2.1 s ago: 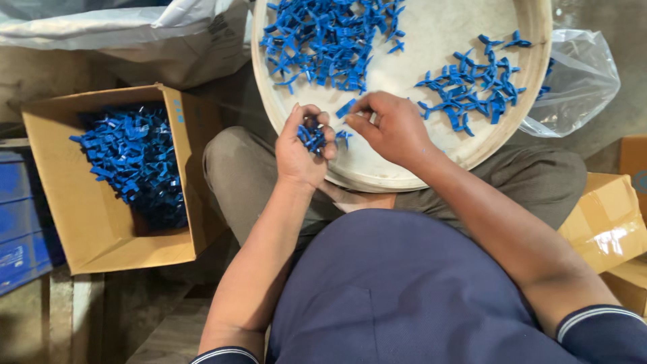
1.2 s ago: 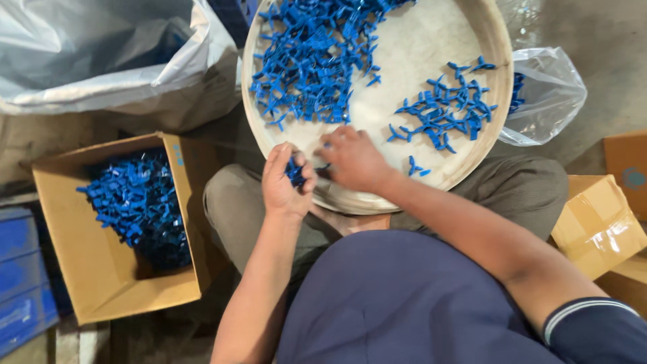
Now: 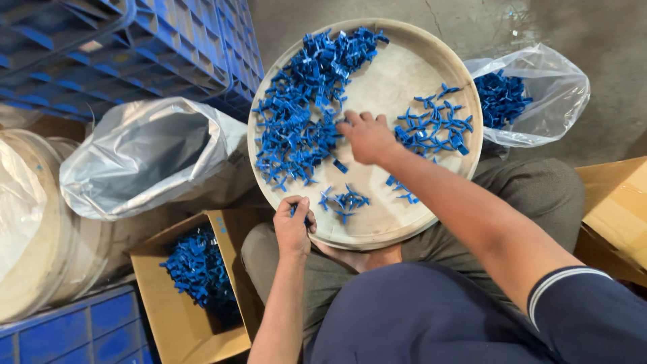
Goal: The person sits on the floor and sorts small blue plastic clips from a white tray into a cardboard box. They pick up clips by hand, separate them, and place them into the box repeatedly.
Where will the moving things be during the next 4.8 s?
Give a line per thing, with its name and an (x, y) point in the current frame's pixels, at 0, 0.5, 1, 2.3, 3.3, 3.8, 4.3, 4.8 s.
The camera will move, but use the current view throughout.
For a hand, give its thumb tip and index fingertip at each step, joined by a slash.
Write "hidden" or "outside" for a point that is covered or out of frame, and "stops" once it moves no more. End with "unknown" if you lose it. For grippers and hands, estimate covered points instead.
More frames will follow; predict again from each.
first handful of blue clips: (299, 214) (303, 205) (306, 200) (316, 187) (311, 182) stops
left hand: (306, 199)/(304, 202) (313, 190)/(309, 193) (295, 178)/(296, 181) (310, 168)/(320, 168) (312, 167)/(316, 169) stops
right hand: (359, 145)/(341, 130) (375, 158)/(361, 143) (368, 184)/(362, 178) (370, 194)/(376, 185) (373, 172)/(369, 160) (370, 188)/(366, 176) (373, 192)/(372, 183) (367, 191)/(362, 177)

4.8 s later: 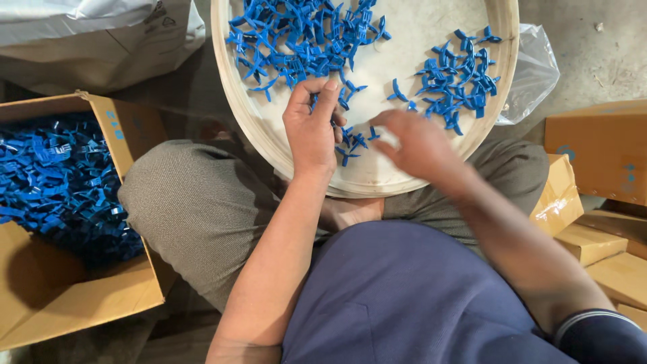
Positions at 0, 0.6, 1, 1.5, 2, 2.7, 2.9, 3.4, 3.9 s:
first handful of blue clips: (319, 105) (335, 122) (329, 114) (338, 120) (309, 104) (291, 105) (285, 106) (305, 104) (319, 113)
left hand: (336, 84)/(333, 89) (338, 83)/(344, 88) (316, 77)/(326, 80) (365, 105)/(360, 108) (341, 92)/(331, 79) (281, 74)/(268, 60) (280, 76)/(271, 68) (284, 69)/(296, 65) (299, 82)/(317, 81)
right hand: (379, 142)/(376, 121) (382, 137)/(380, 121) (356, 129)/(360, 112) (377, 137)/(381, 127) (409, 108)/(409, 98) (354, 143)/(355, 124) (343, 146)/(347, 129) (343, 149)/(345, 139) (353, 99)/(353, 82)

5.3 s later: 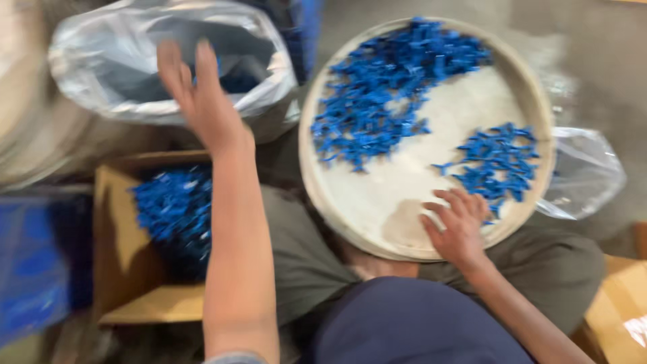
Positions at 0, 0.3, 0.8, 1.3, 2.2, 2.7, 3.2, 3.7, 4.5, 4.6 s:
second handful of blue clips: hidden hidden hidden hidden hidden hidden hidden (427, 189) (404, 179) (404, 185)
tangled blue clips: hidden hidden hidden hidden hidden hidden (435, 199) (439, 202) (466, 198) (465, 198)
left hand: (207, 49)/(176, 35) (384, 183)/(381, 148) (376, 172)/(379, 171) (437, 194)/(425, 184) (397, 145)/(398, 153) (403, 157)/(403, 144) (431, 177)/(420, 185) (437, 185)/(438, 188) (416, 168)/(418, 159) (425, 173)/(425, 171)
right hand: (423, 218)/(427, 207) (411, 161)/(419, 134) (413, 218)/(414, 201) (429, 207)/(437, 188) (426, 208)/(411, 190) (419, 227)/(421, 210) (447, 216)/(454, 211) (445, 212)/(436, 212) (469, 210)/(464, 210) (466, 211)/(463, 209)

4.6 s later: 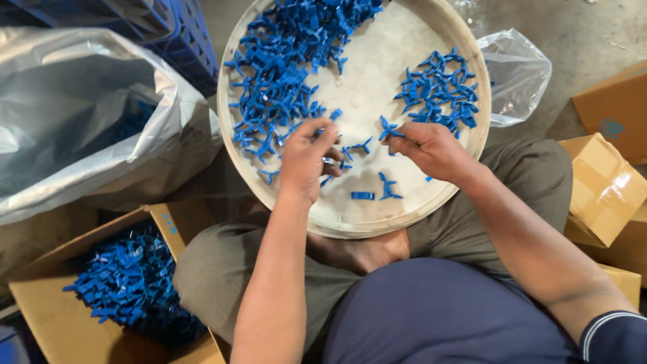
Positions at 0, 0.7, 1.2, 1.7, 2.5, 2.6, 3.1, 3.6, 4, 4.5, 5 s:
second handful of blue clips: (321, 150) (305, 133) (320, 145) (298, 135) (285, 130) (293, 132) (306, 133) (318, 134) (261, 131) (266, 136) (274, 134)
blue plastic clip: (362, 195) (362, 195) (362, 195) (362, 195) (349, 167) (347, 164) (355, 167) hidden hidden hidden hidden
left hand: (335, 127)/(336, 123) (311, 111)/(312, 110) (333, 117)/(336, 123) (295, 107)/(298, 109) (291, 105)/(292, 107) (307, 109)/(309, 113) (366, 148)/(363, 158) (340, 122)/(332, 126) (246, 118)/(248, 97) (252, 108)/(247, 100) (267, 98)/(269, 99)
right hand: (394, 145)/(391, 143) (407, 110)/(416, 114) (362, 136)/(365, 127) (384, 135)/(390, 136) (361, 172)/(358, 163) (362, 170)/(360, 158) (372, 161)/(378, 140) (354, 163)/(353, 153) (378, 163)/(372, 143) (340, 149)/(325, 132) (371, 161)/(375, 148)

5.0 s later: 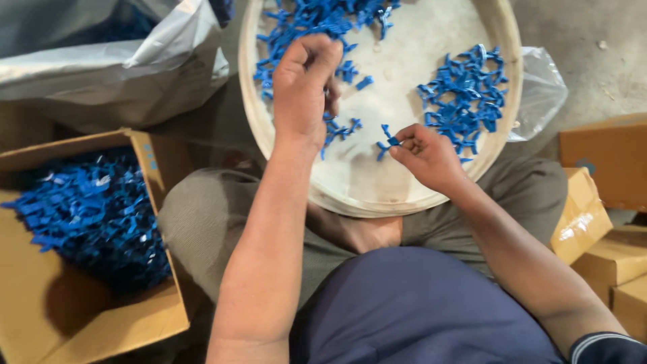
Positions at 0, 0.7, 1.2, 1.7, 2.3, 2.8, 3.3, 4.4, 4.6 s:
second handful of blue clips: (326, 89) (323, 90) (321, 90) (323, 89) (322, 89) (334, 91) (317, 80) (306, 80) (307, 81)
left hand: (335, 48)/(333, 50) (340, 59)/(343, 64) (327, 57)/(329, 53) (315, 44)/(326, 56) (324, 51)/(326, 56) (341, 51)/(342, 59) (303, 42)/(312, 41) (298, 39)/(302, 39) (297, 40)/(303, 42)
right hand: (393, 153)/(400, 142) (387, 177)/(390, 167) (363, 143)/(367, 137) (345, 144)/(350, 119) (372, 141)/(372, 130) (414, 96)/(424, 87) (376, 83)/(380, 63) (405, 115)/(403, 98) (419, 104)/(419, 89)

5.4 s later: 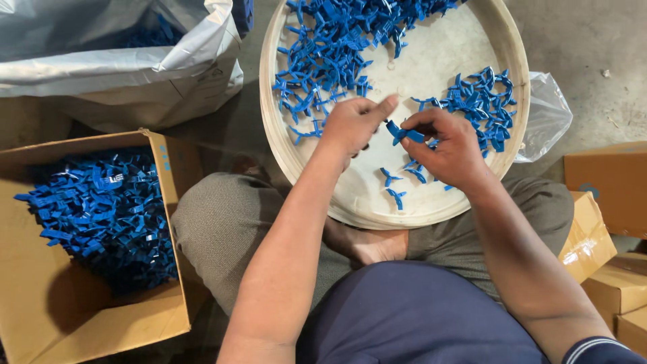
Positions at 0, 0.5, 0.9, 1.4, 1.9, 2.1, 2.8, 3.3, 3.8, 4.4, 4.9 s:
second handful of blue clips: (324, 93) (331, 92) (322, 94) (332, 87) (309, 86) (319, 93) (307, 88) (331, 97) (345, 106) (313, 91) (285, 75)
left hand: (393, 104)/(381, 120) (333, 62)/(334, 61) (320, 55)/(320, 53) (315, 47)/(335, 62) (309, 50)/(305, 49) (321, 49)/(327, 56) (302, 43)/(305, 47) (339, 62)/(335, 69) (355, 62)/(353, 61) (282, 53)/(310, 58) (247, 29)/(273, 34)
right hand: (405, 141)/(409, 126) (421, 149)/(422, 129) (363, 113)/(374, 97) (374, 83)/(379, 63) (365, 121)/(360, 115) (372, 102)/(372, 89) (327, 170)/(335, 152) (375, 152)/(387, 149) (386, 122)/(392, 118) (377, 66)/(377, 58) (326, 145)/(321, 118)

